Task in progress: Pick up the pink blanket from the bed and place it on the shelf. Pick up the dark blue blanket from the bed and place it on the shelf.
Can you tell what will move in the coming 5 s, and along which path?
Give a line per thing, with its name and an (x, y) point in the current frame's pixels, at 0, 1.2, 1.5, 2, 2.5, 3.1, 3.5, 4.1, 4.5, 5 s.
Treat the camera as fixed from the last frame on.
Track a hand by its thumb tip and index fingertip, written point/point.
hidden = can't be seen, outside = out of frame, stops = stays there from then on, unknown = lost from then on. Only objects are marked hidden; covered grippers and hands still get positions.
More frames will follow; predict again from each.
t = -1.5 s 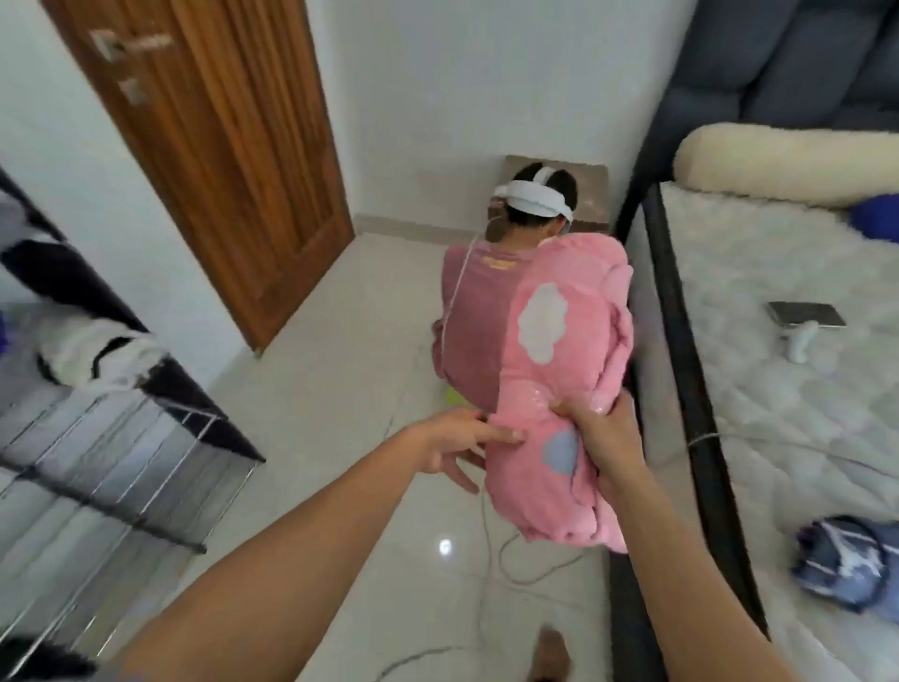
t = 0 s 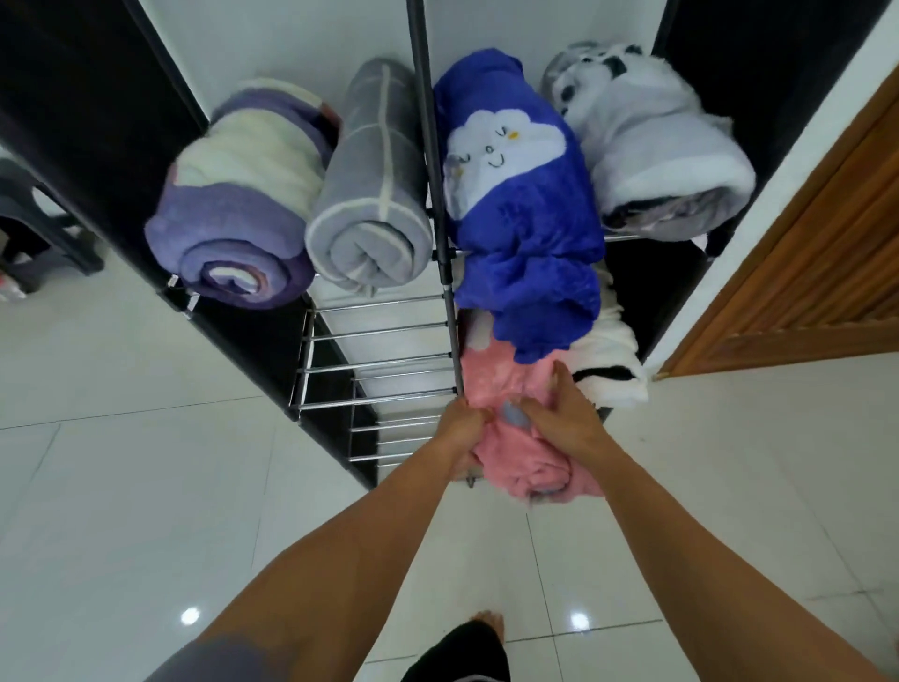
pink rolled blanket: (523, 415) (503, 385) stops
dark blue rolled blanket with white lines: hidden hidden hidden hidden hidden hidden hidden hidden outside (436, 657)
left hand: (495, 416)/(504, 404) (655, 640)/(635, 635) outside unknown
right hand: (517, 400)/(547, 367) outside outside unknown

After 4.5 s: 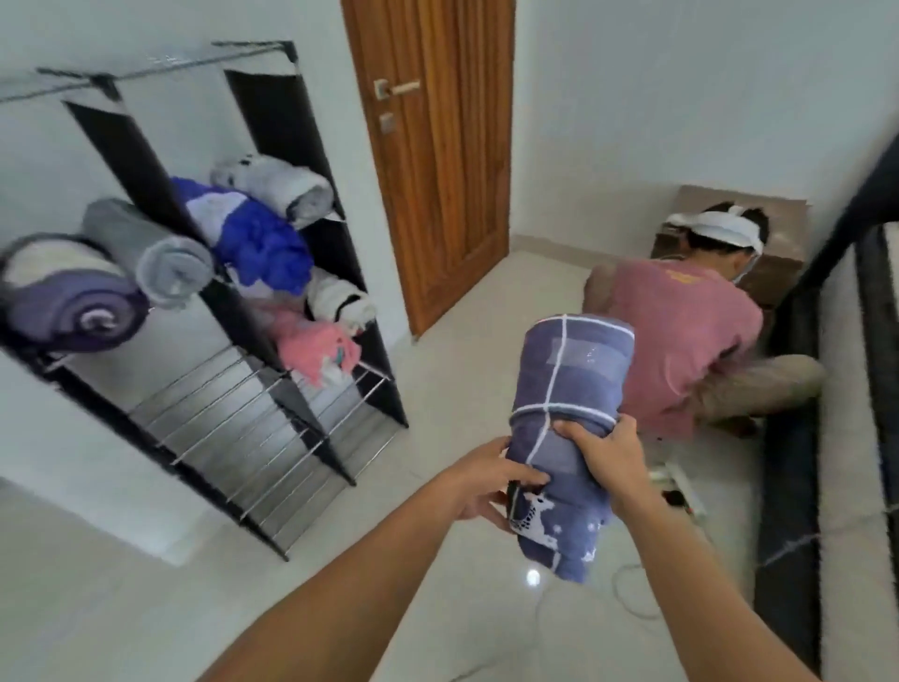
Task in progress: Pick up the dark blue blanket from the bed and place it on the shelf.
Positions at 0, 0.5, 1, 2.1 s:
dark blue rolled blanket with white lines: (567, 439) (332, 419) (256, 392) (219, 375)
left hand: (548, 484)/(539, 453) (335, 452)/(339, 444) (261, 416)/(255, 408) (224, 392)/(214, 386)
right hand: (557, 423)/(593, 419) (307, 412)/(330, 386) (233, 388)/(251, 366) (226, 363)/(221, 346)

